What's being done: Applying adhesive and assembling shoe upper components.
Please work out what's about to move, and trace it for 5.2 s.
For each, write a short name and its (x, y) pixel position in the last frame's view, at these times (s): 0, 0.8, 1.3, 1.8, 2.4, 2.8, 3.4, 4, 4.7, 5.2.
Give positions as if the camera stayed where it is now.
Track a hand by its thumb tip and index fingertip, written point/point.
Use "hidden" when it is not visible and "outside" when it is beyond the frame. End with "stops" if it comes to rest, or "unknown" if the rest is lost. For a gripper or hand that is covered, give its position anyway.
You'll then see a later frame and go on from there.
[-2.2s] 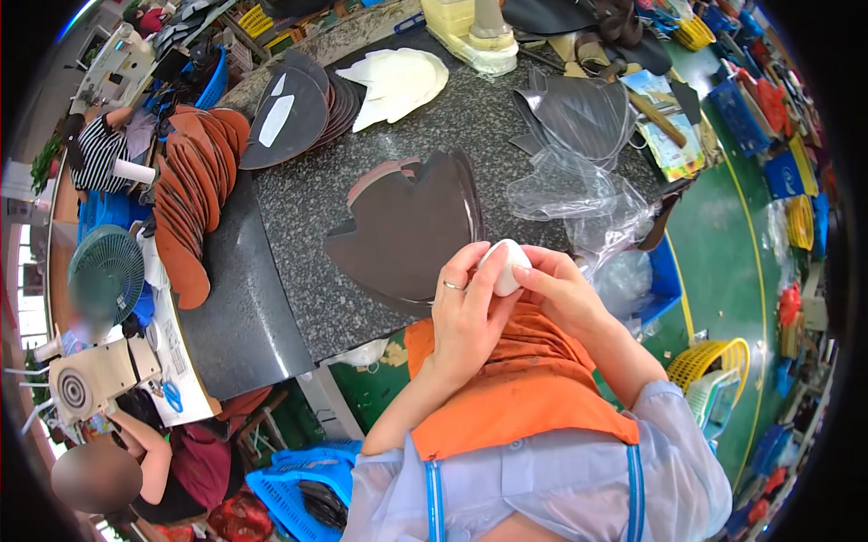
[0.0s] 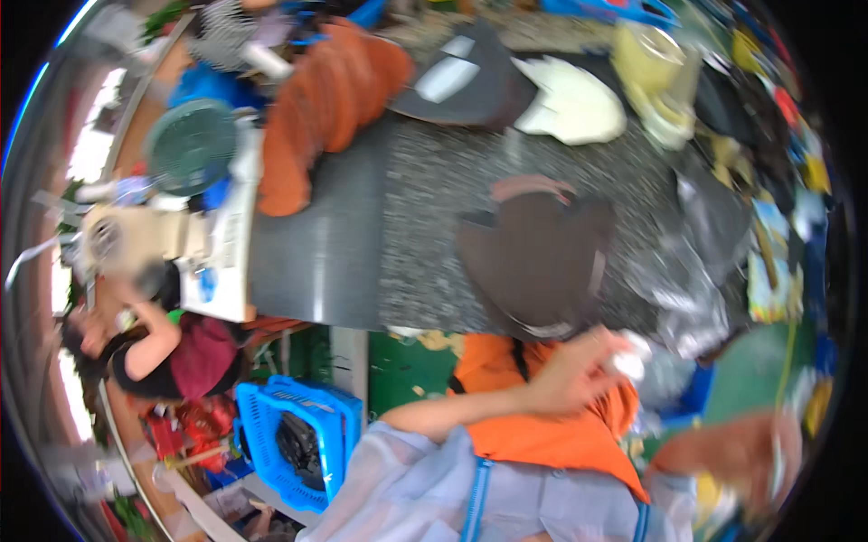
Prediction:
small white earbud case: (628, 358) (611, 342) (576, 394) (582, 375) (601, 367) (617, 373) (606, 366) (611, 363) (627, 384) hidden
left hand: (623, 379)/(629, 348) (609, 364)/(606, 338) outside (455, 385)/(430, 350) (592, 362)/(604, 355) (615, 370)/(625, 364) (598, 376)/(612, 358) (601, 374)/(612, 356) (611, 406)/(633, 380) (595, 463)/(600, 451)

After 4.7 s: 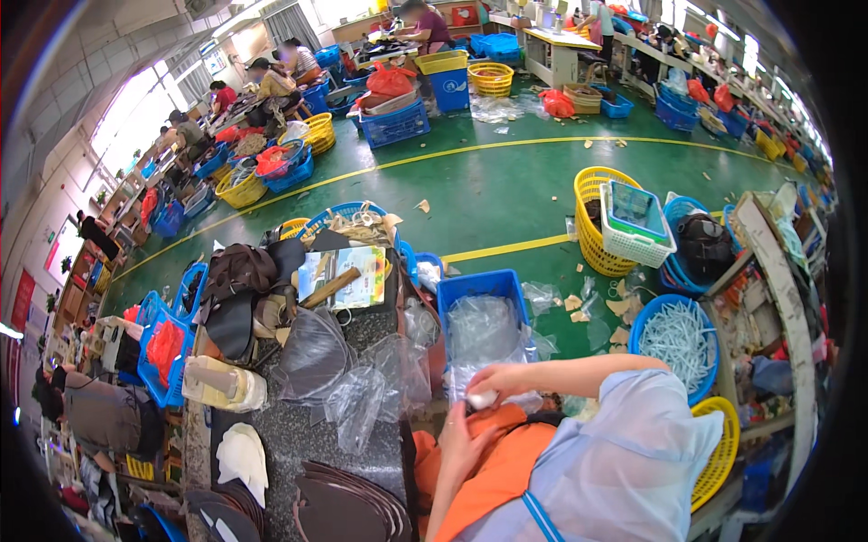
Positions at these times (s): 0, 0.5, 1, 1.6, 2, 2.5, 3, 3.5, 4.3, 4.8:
small white earbud case: (480, 398) hidden hidden (524, 420) hidden hidden hidden hidden hidden hidden
left hand: (489, 425)/(464, 408) (537, 431)/(529, 426) (519, 439)/(516, 423) (516, 444)/(520, 427) (516, 438)/(509, 425) (516, 439)/(511, 427) (519, 443)/(512, 430) (519, 440)/(512, 430) stops
right hand: (473, 394)/(468, 396) (513, 426)/(506, 419) (504, 424)/(499, 416) (522, 424)/(510, 421) (511, 423)/(511, 415) (513, 424)/(523, 416) (509, 426)/(513, 414) (498, 429)/(487, 427) (498, 430)/(491, 428) (490, 420)/(484, 415)

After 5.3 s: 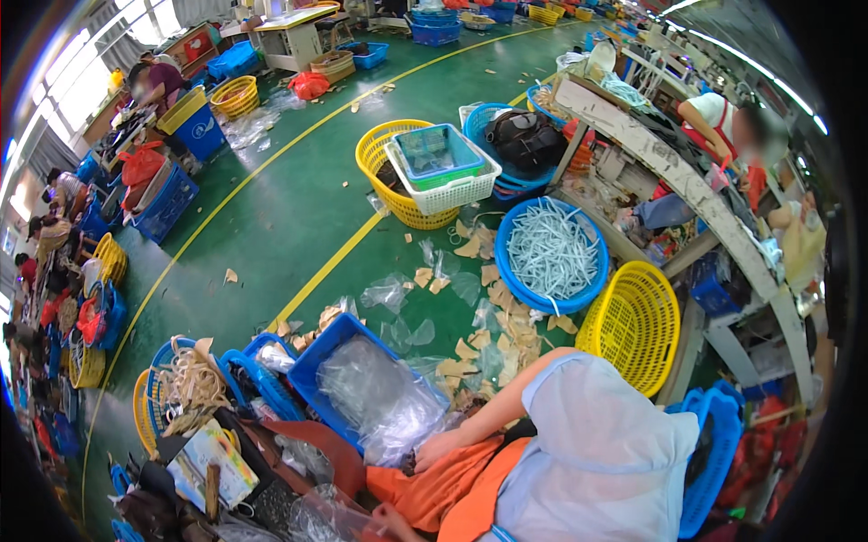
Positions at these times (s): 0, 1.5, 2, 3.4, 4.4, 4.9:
right hand: (431, 472)/(423, 474) (391, 478)/(374, 469) (386, 478)/(369, 466) (388, 412)/(379, 408) outside outside

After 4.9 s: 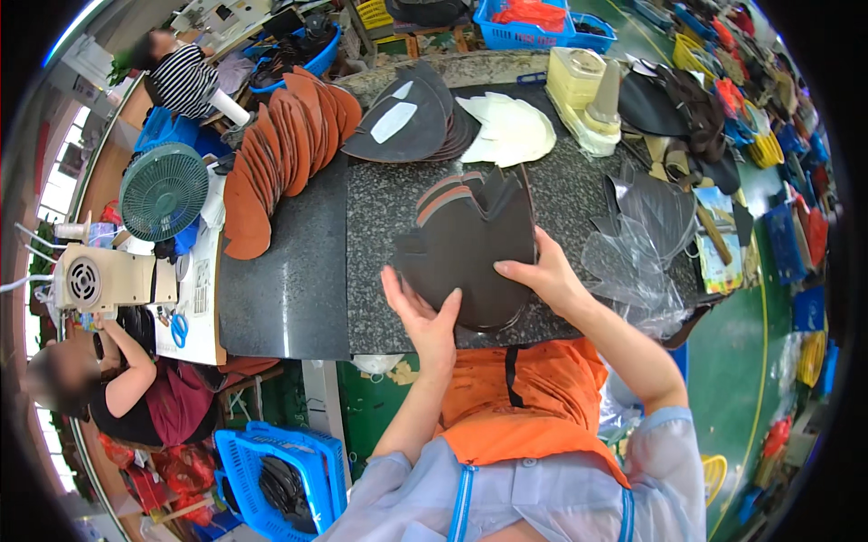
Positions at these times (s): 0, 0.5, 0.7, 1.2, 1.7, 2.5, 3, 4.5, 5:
stack of dark brown lined shoe uppers: (468, 248) (482, 253) (465, 253) (409, 283) (305, 265) stops
dark shoe upper with white patch: (399, 117) (399, 117) (399, 117) (399, 117) (399, 117) (436, 194) (492, 257) (505, 257) (505, 257)
stack of white toe reinforcement pieces: (509, 130) (509, 130) (509, 130) (509, 130) (510, 129) (509, 134) (508, 132) (527, 154) (527, 154)
white toe reinforcement piece: hidden hidden hidden hidden hidden hidden hidden (501, 304) (519, 297)
bunch of crumpled clear plastic films: (631, 275) (631, 275) (631, 275) (631, 275) (631, 275) (631, 275) (631, 275) (631, 275) (660, 278)
left hand: (459, 292)/(393, 262) (462, 283)/(409, 235) (427, 271)/(383, 243) (373, 275)/(345, 257) (369, 194)/(347, 151) (431, 240)/(426, 235) (500, 288)/(513, 251) (466, 301)/(463, 284) (506, 320)/(501, 267)
right hand: (503, 268)/(509, 231) (520, 265)/(545, 206) (508, 241)/(539, 200) (446, 244)/(446, 198) (521, 164)/(520, 155) (509, 124)/(518, 102) (526, 138)/(525, 130) (530, 282)/(542, 286) (579, 255)/(595, 235)

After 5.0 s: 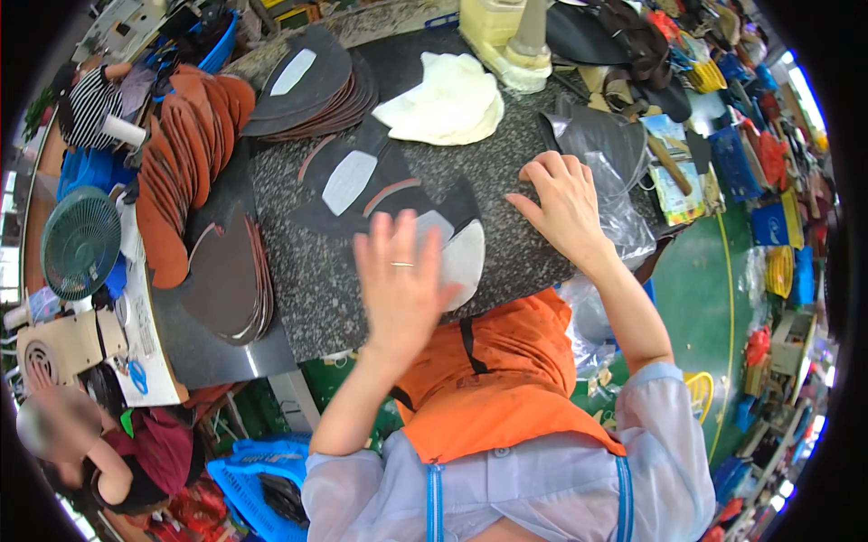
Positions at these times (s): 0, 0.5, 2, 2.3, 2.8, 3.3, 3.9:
white toe reinforcement piece: (458, 267) (447, 289) (452, 309) (452, 309) (452, 309) (452, 309) hidden
dark brown adhesive lining piece: (601, 142) (588, 151) (475, 225) (434, 247) (417, 238) (502, 290) (436, 295)
bunch of crumpled clear plastic films: (617, 217) (596, 321) stops
clear plastic backing film: hidden (590, 150) (482, 217) (468, 232) (573, 231) (589, 240) (589, 240)
left hand: (450, 291)/(431, 236) (471, 325)/(490, 286) (435, 235)/(442, 223) (390, 237)/(401, 230) (366, 201)/(379, 197) (403, 298)/(437, 271) (373, 275)/(366, 280)
right hand: (520, 205)/(536, 180) (607, 201)/(607, 193) (444, 238)/(450, 249) (453, 269)/(471, 276) (589, 212)/(584, 193) (571, 244)/(498, 245) (478, 257)/(480, 250)

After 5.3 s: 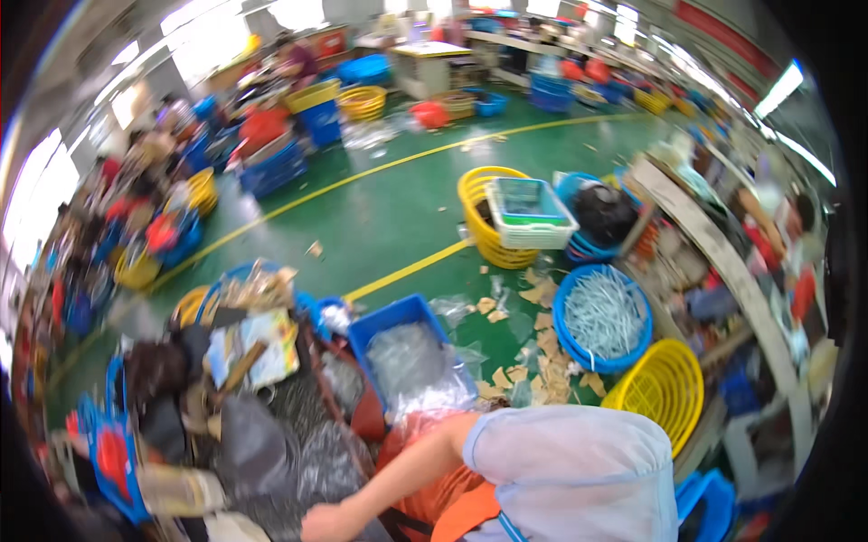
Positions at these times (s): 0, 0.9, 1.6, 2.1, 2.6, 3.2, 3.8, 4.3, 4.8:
left hand: outside outside outside (255, 520)/(217, 514) outside outside outside outside outside/(233, 535)
right hand: (325, 539)/(326, 535) outside outside (264, 513)/(247, 496) outside outside outside (225, 534)/(224, 531) (243, 533)/(243, 532)

